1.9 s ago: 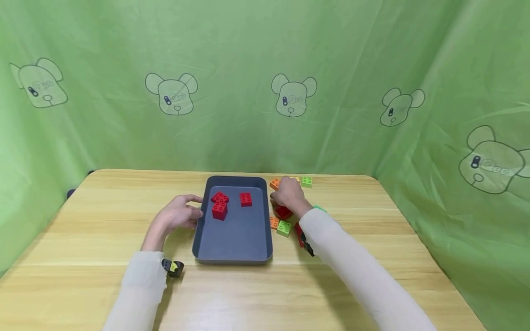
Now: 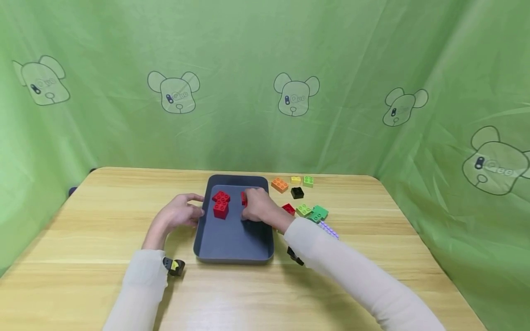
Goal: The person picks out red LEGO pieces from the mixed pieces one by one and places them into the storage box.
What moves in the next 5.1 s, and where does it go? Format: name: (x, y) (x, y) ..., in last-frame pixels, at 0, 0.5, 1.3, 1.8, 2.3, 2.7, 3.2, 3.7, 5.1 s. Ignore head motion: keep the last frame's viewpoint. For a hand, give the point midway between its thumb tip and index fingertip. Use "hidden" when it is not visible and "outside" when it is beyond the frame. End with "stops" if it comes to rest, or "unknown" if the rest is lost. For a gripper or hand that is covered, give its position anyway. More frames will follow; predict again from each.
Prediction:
red brick with curved end: (288, 210) (288, 210) (288, 210) (288, 210) (288, 210) (288, 210) (284, 214) (282, 214) (279, 196)
right hand: (258, 211) (258, 206) (259, 201) (261, 197) (278, 182) (290, 193) (293, 201) (293, 209) (293, 198)

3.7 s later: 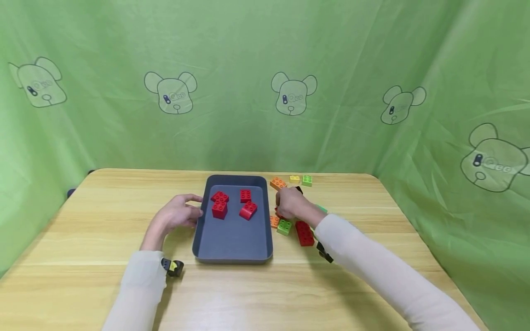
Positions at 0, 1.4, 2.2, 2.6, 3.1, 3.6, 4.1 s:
red brick with curved end: (280, 213) (277, 195) (279, 195) (279, 194) (279, 193) (279, 192) (274, 188)
right hand: (292, 208) (292, 197) (294, 202) (291, 200) (292, 194) (292, 192) (282, 191)

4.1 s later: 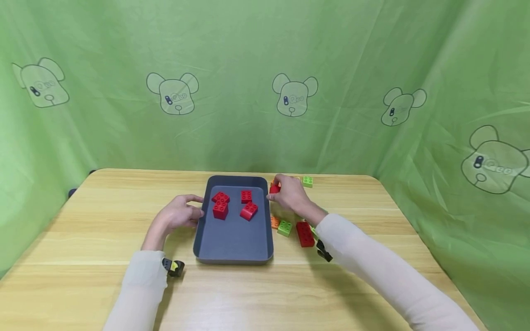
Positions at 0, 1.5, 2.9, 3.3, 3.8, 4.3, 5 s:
red brick with curved end: (275, 188) (212, 222) (212, 234) stops
right hand: (283, 192) (228, 223) (227, 231) (229, 230) (245, 213) (271, 197) (305, 208)

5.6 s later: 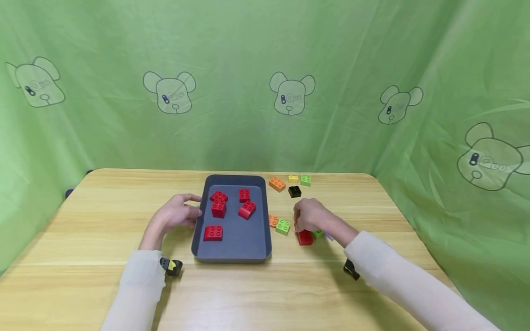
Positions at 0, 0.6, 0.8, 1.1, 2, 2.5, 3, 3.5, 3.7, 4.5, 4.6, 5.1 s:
long red 2x4 brick: (304, 234) (298, 226) (299, 226) (299, 227) (283, 209) (259, 208) (247, 225) (247, 231) stops
right hand: (308, 225) (305, 215) (304, 218) (304, 221) (292, 204) (267, 201) (257, 218) (255, 226) (255, 227) (257, 217) (262, 208) (278, 201)

